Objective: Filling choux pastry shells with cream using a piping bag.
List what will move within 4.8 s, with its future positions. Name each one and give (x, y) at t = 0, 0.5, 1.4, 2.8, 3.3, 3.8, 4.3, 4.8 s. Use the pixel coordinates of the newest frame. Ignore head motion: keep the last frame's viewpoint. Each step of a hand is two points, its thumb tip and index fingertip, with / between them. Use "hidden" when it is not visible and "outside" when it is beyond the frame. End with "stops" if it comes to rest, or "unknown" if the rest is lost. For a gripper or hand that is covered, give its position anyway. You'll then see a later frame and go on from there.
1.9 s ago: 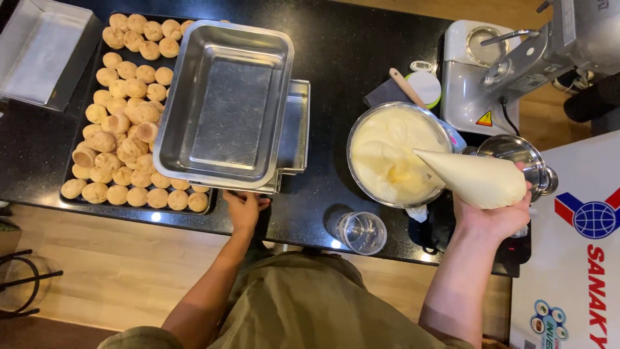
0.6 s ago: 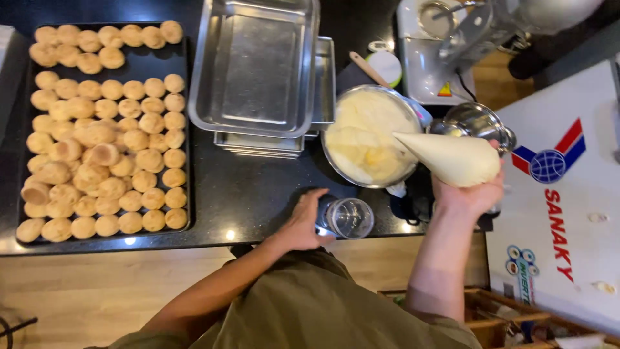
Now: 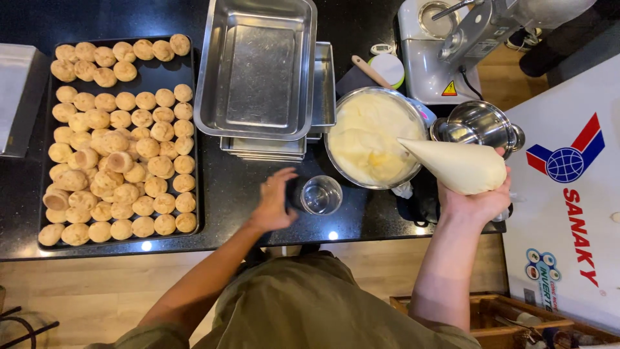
cream-filled piping bag: (463, 166) (461, 168) (451, 157) (437, 139) (395, 134) (381, 147) (397, 174) (394, 170)
black baking tray of choux shells: (121, 142) (121, 142) (121, 142) (121, 142) (120, 150) (128, 131) (125, 139) (125, 139)
round golden choux shell: (186, 222) (186, 222) (186, 222) (186, 222) (186, 222) (186, 222) (182, 210) (179, 208)
left hand: (298, 213)/(295, 174) (270, 158)/(260, 156) (243, 161)/(236, 152) (181, 199)/(171, 202) (211, 240)/(186, 230) (213, 208)/(194, 196) (204, 204)/(195, 199) (199, 200)/(192, 197)
right hand: (504, 167)/(507, 151) (501, 171)/(503, 155) (491, 159)/(489, 143) (468, 138)/(462, 128) (431, 122)/(432, 131) (426, 132)/(418, 122) (441, 167)/(434, 154) (438, 166)/(435, 150)

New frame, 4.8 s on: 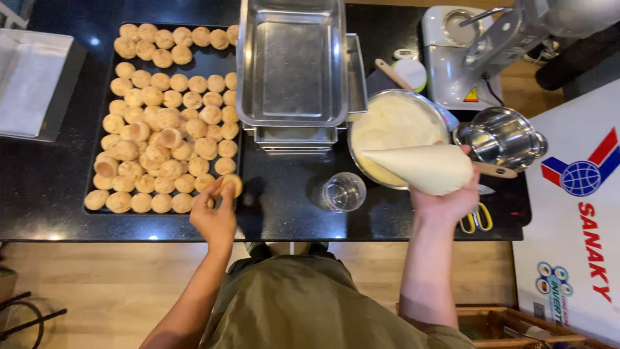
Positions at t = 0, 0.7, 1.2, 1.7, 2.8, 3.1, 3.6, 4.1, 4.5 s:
cream-filled piping bag: (428, 167) (422, 166) (452, 170) (457, 163) (455, 160) (452, 162) (453, 163) (461, 165) (484, 176)
round golden choux shell: (231, 185) (388, 183) (416, 183) (418, 168) (411, 150) (407, 152) (406, 148) (394, 150) (408, 165)
left hand: (237, 184)/(230, 181) (337, 165)/(340, 144) (379, 180)/(370, 148) (392, 172)/(382, 144) (399, 162)/(389, 137) (399, 164)/(389, 139) (403, 159)/(394, 137) (394, 154)/(389, 139) (412, 169)/(410, 147)
right hand: (472, 165)/(471, 149) (489, 163)/(477, 171) (544, 169)/(509, 185) (537, 157)/(509, 174) (527, 155)/(506, 171) (520, 156)/(501, 172) (516, 167)/(498, 176) (530, 176)/(511, 182) (556, 195)/(531, 201)

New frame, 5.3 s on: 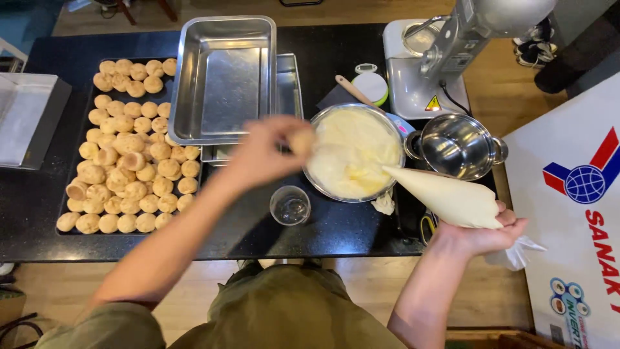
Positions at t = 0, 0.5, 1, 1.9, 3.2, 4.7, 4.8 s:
cream-filled piping bag: (451, 198) (439, 189) (427, 175) (351, 160) (376, 174) (404, 180) (412, 180)
round golden choux shell: (301, 142) (257, 126) stops
round golden choux shell: (185, 203) (184, 201) (183, 199) (233, 176) (295, 170) (318, 169) (320, 171)
left hand: (310, 166)/(314, 139) (241, 107)/(236, 105) (186, 195)/(182, 192) (220, 182)/(223, 164) (300, 184)/(294, 156) (318, 177)/(317, 158) (320, 178)/(320, 159)
right hand: (525, 219)/(498, 228) (517, 205)/(490, 211) (482, 188)/(466, 160) (406, 146)/(395, 139) (450, 148)/(427, 176) (481, 180)/(459, 191) (490, 187)/(466, 194)

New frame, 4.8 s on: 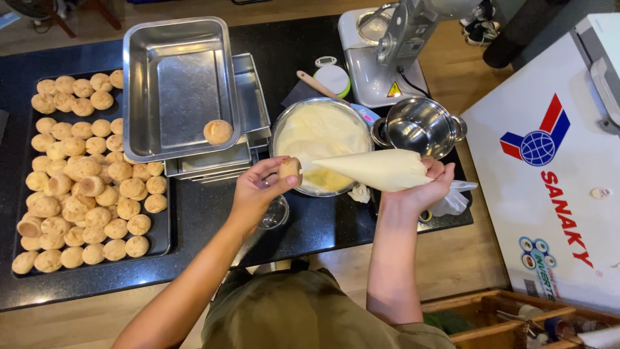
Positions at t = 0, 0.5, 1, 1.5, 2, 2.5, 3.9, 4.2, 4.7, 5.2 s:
cream-filled piping bag: (381, 169) (405, 183) (416, 181) (401, 176) (385, 162) (331, 143) (360, 151) (392, 163) (389, 155) (385, 174)
round golden choux shell: (290, 172) (322, 185) (255, 138) (193, 132) (196, 137) stops
left hand: (291, 179)/(288, 159) (319, 198)/(326, 175) (258, 159)/(263, 129) (196, 140)/(186, 116) (226, 121)/(220, 90) (350, 105)/(356, 99) (348, 159)/(356, 131) (372, 192)/(377, 160) (376, 163)/(378, 142) (352, 190)/(354, 154)
right hand: (451, 166)/(431, 176) (476, 188)/(456, 201) (486, 192)/(467, 196) (467, 176)/(447, 189) (466, 158)/(443, 158) (327, 120)/(328, 107) (387, 123)/(365, 117) (435, 139)/(395, 139) (425, 147)/(406, 128) (446, 170)/(418, 174)

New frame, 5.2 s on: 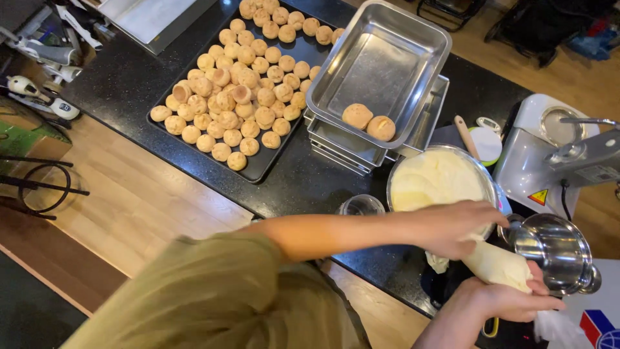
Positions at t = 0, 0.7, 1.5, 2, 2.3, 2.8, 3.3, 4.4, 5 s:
cream-filled piping bag: (497, 264) (487, 262) (485, 282) (487, 298) (493, 299) (501, 300) (474, 273) (465, 246) (470, 247)
round golden choux shell: (249, 146) (251, 147) (274, 86) (277, 67) (298, 46) (300, 32) stops
round golden choux shell: (271, 140) (271, 140) (271, 140) (271, 140) (271, 140) (271, 140) (265, 139) (402, 187) (401, 193)
left hand: (459, 257)/(484, 227) (258, 155)/(253, 138) (271, 86)/(267, 71) (280, 68)/(273, 52) (297, 46)/(296, 35) (265, 110)/(264, 104) (270, 141)/(268, 134) (392, 185)/(406, 172) (399, 210)/(409, 179)
right hand: (566, 306)/(525, 285) (546, 308)/(520, 292) (528, 328)/(523, 315) outside/(525, 339) unknown

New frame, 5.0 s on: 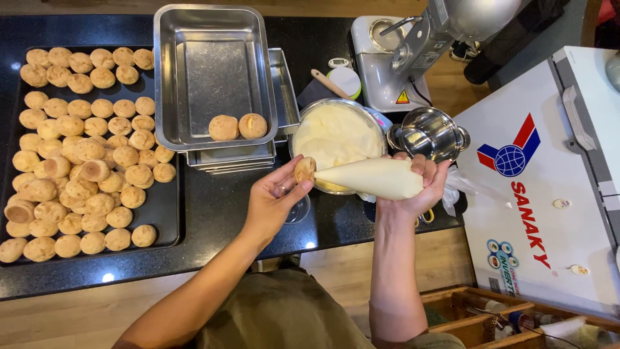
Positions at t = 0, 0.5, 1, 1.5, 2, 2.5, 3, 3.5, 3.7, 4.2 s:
cream-filled piping bag: (378, 178) (376, 178) (375, 177) (376, 175) (380, 176) (396, 182) (413, 194) (421, 192) (414, 186) (420, 175)
round golden choux shell: (304, 171) (306, 170) (308, 169) (310, 168) (319, 166) (333, 157) (289, 134) (227, 102) (195, 116) (187, 126)
left hand: (309, 186)/(303, 155) (310, 184)/(304, 154) (312, 182)/(306, 154) (313, 182)/(306, 153) (318, 181)/(311, 154) (331, 168)/(329, 147) (336, 187)/(341, 174) (233, 123)/(234, 94) (192, 117)/(195, 91) (180, 125)/(195, 119)
right hand: (453, 165)/(423, 183) (446, 166)/(421, 185) (444, 162)/(419, 184) (442, 162)/(420, 182) (442, 166)/(425, 179) (452, 190)/(436, 197) (468, 214)/(452, 216) (469, 203)/(454, 208) (466, 199)/(448, 204) (464, 182)/(449, 168)

